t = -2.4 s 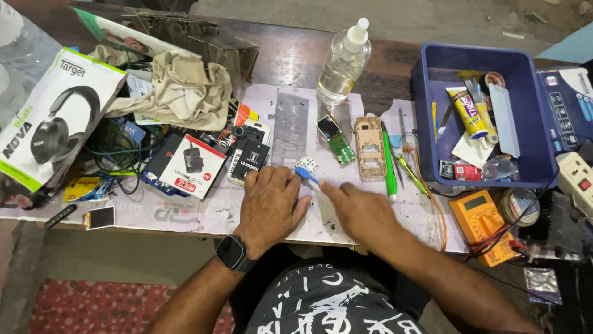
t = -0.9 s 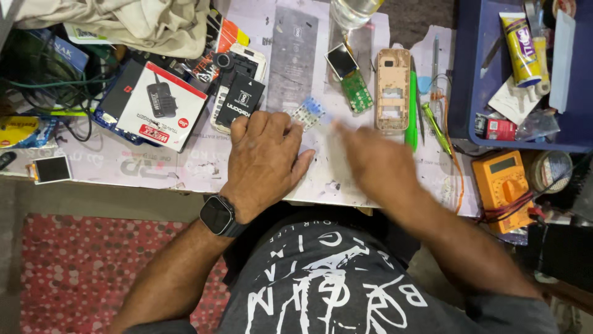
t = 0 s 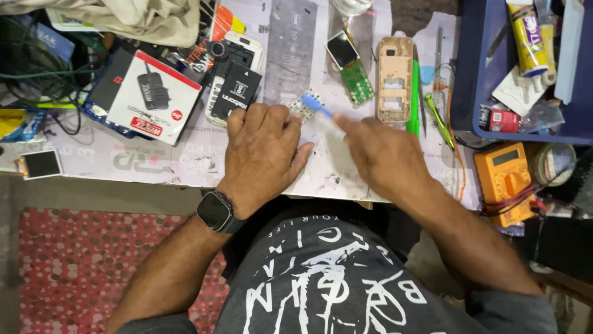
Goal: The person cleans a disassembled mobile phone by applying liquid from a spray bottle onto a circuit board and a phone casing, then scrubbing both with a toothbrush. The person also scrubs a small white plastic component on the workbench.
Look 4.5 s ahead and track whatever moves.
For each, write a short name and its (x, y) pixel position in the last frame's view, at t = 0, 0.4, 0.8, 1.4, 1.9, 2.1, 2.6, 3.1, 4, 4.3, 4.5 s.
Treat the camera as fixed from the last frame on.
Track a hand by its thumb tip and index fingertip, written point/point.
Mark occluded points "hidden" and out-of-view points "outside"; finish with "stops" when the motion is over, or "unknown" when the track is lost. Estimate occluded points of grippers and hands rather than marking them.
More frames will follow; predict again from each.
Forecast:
blue toothbrush: (335, 117) (332, 117) (322, 123) (332, 123) (332, 138) (344, 129) (338, 120) (336, 122) (341, 117) (341, 106) (346, 100)
right hand: (346, 146)/(333, 121) (353, 142)/(337, 118) (348, 140)/(332, 116) (352, 143)/(338, 119) (358, 152)/(344, 128) (358, 153)/(346, 128) (355, 145)/(341, 122) (350, 141)/(337, 118) (356, 140)/(344, 115) (348, 137)/(337, 112) (353, 131)/(343, 109)

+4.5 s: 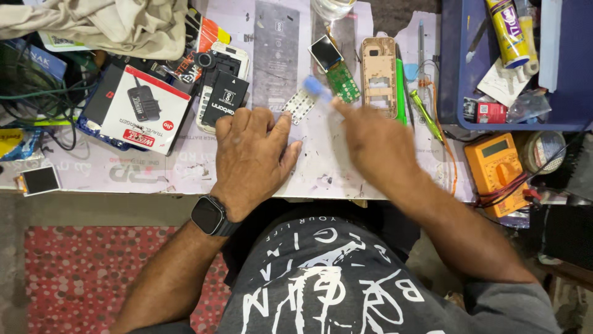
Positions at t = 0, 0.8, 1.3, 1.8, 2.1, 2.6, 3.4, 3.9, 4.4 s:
blue toothbrush: (335, 101) (327, 120) (330, 112) (354, 123) (369, 132) stops
clear spray bottle: (333, 6) (333, 6) (333, 6) (333, 6) (333, 6) outside (412, 172) (364, 153) (348, 151)
left hand: (300, 146)/(291, 118) (300, 147)/(290, 118) (299, 146)/(289, 118) (299, 146)/(288, 117) (300, 142)/(290, 113) (302, 133)/(292, 105) (301, 131)/(290, 104) (300, 138)/(289, 112) (302, 138)/(291, 110)
right hand: (345, 131)/(333, 110) (348, 134)/(339, 116) (343, 137)/(332, 115) (360, 141)/(360, 119) (364, 2)/outside outside (452, 163)/(377, 90) (354, 167)/(372, 55) (334, 156)/(327, 86)

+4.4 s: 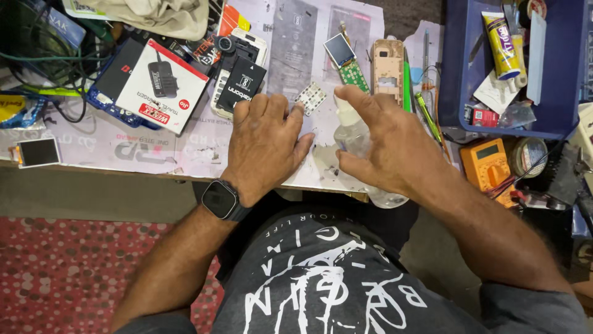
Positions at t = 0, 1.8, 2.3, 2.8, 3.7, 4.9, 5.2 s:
blue toothbrush: (378, 134) (378, 134) (378, 134) (378, 134) (378, 134) (331, 124) (341, 114)
clear spray bottle: (361, 148) hidden outside (359, 155) hidden hidden hidden
left hand: (310, 137)/(301, 110) (310, 146)/(301, 119) (309, 144)/(301, 117) (312, 145)/(302, 118) (313, 147)/(303, 119) stops

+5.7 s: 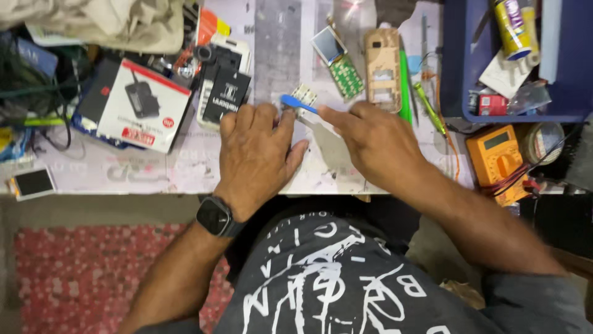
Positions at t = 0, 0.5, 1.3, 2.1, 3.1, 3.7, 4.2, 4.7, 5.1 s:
blue toothbrush: (318, 111) (332, 99) (327, 109) (329, 107) (332, 100) (337, 99) (323, 115) (327, 105) (323, 115)

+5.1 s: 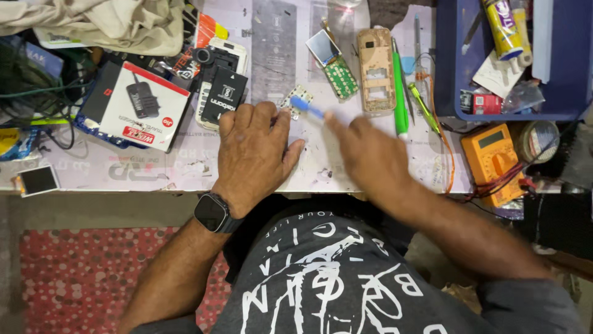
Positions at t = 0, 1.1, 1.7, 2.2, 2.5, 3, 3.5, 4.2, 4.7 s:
blue toothbrush: (324, 116) (329, 100) (322, 102) (330, 103) (324, 124) (321, 110) (312, 107) (314, 106) (322, 103)
small white dotted keypad membrane: (296, 101) (296, 101) (296, 101) (296, 101) (296, 101) (288, 103) stops
left hand: (301, 145)/(287, 114) (300, 146)/(289, 120) (298, 149)/(285, 122) (298, 147)/(286, 127) (299, 146)/(287, 124) (299, 147)/(291, 118) (295, 145)/(286, 117) (294, 146)/(283, 112) (295, 146)/(287, 118)
right hand: (350, 134)/(335, 111) (348, 123)/(334, 102) (339, 127)/(325, 105) (345, 130)/(331, 105) (350, 142)/(332, 119) (345, 128)/(325, 108) (333, 129)/(317, 107) (335, 125)/(318, 104) (337, 129)/(322, 106)

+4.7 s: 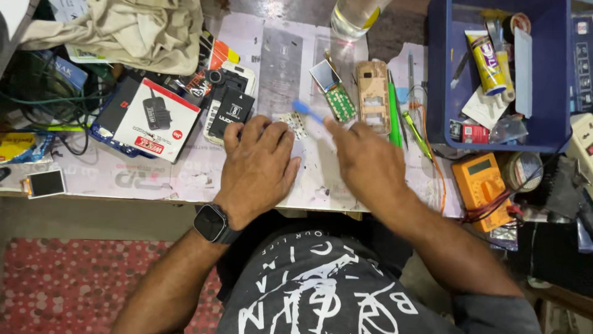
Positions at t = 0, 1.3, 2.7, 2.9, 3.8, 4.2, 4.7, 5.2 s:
blue toothbrush: (324, 122) (329, 118) (322, 135) (330, 129) (328, 118) (326, 126) (327, 139) (343, 130)
right hand: (338, 146)/(324, 125) (344, 143)/(330, 123) (350, 154)/(330, 131) (352, 145)/(334, 128) (342, 151)/(326, 127) (344, 149)/(333, 129) (347, 161)/(335, 143) (355, 160)/(343, 141)

